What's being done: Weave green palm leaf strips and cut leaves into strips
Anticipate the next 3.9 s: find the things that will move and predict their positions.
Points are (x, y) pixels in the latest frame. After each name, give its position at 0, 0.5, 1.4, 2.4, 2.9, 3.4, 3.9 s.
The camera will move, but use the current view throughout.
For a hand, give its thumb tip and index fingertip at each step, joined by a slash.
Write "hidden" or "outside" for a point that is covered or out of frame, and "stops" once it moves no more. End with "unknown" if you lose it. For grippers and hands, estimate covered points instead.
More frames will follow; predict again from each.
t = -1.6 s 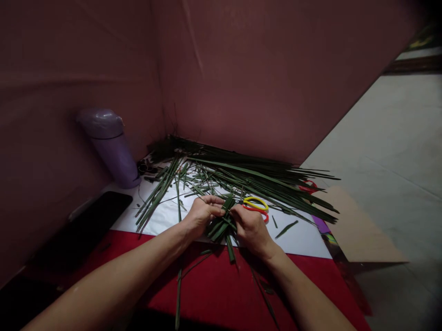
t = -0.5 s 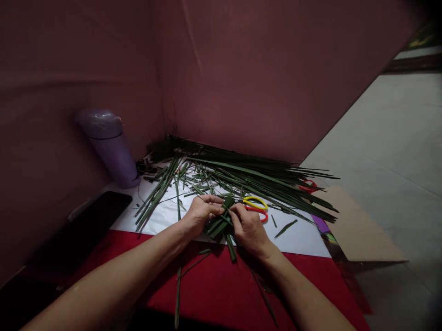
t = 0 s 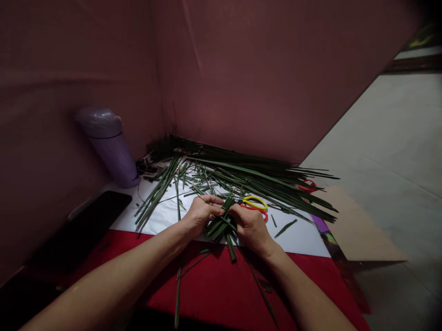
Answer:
woven palm leaf piece: (222, 222) (221, 222) (222, 220) (222, 218) (220, 212) (223, 221) (227, 206)
left hand: (226, 213)/(224, 203) (226, 213)/(223, 204) (227, 212)/(223, 203) (226, 210)/(222, 202) (223, 204)/(217, 196) (229, 213)/(226, 203) (227, 201)/(225, 196)
right hand: (234, 217)/(230, 220) (234, 217)/(231, 220) (234, 212)/(231, 215) (233, 213)/(231, 215) (237, 211)/(236, 215) (237, 209)/(235, 212) (243, 202)/(240, 206)

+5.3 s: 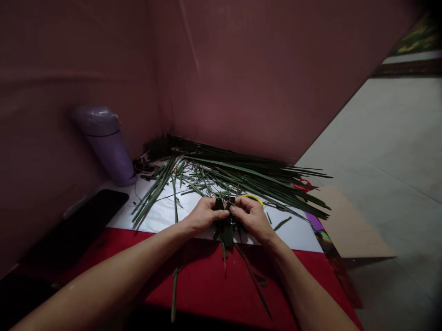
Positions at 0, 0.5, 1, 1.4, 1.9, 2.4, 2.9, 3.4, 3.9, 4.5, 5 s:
left hand: (232, 214)/(228, 215) (228, 212)/(228, 216) (230, 210)/(234, 209) (230, 210)/(234, 209) (229, 211)/(235, 207) (227, 212)/(234, 206) (226, 213)/(232, 210) (227, 211)/(231, 210) (228, 210)/(228, 214) (232, 211)/(233, 207) (228, 205)/(229, 202)
right hand: (231, 206)/(234, 213) (234, 208)/(232, 210) (240, 209)/(239, 205) (240, 211)/(240, 208) (242, 213)/(235, 206) (239, 212)/(237, 208) (233, 206)/(236, 205) (234, 207)/(235, 209) (233, 207)/(236, 204) (236, 202)/(237, 207) (238, 201)/(239, 199)

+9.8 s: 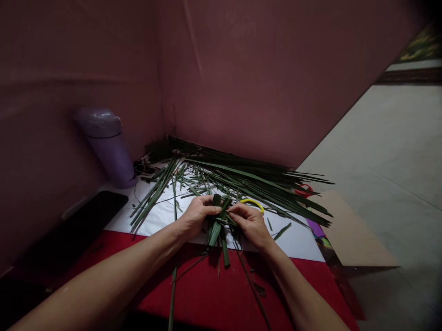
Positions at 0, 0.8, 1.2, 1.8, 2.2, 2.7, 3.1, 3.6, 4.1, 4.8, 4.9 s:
right hand: (229, 213)/(228, 216) (232, 211)/(232, 216) (230, 213)/(231, 219) (230, 213)/(228, 219) (235, 219)/(228, 222) (231, 211)/(230, 217) (235, 219)/(230, 224) (232, 211)/(230, 218) (236, 220)/(228, 222) (234, 212)/(230, 217) (234, 212)/(230, 216)

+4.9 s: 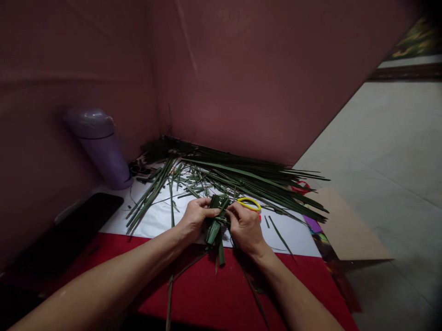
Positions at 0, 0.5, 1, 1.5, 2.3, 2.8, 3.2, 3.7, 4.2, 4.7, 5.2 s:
right hand: (231, 211)/(227, 216) (230, 212)/(227, 216) (231, 211)/(229, 216) (228, 210)/(226, 214) (234, 213)/(227, 213) (237, 211)/(228, 206) (231, 215)/(225, 214) (231, 216)/(225, 214) (231, 215)/(225, 215) (231, 215)/(227, 217) (229, 216)/(229, 221)

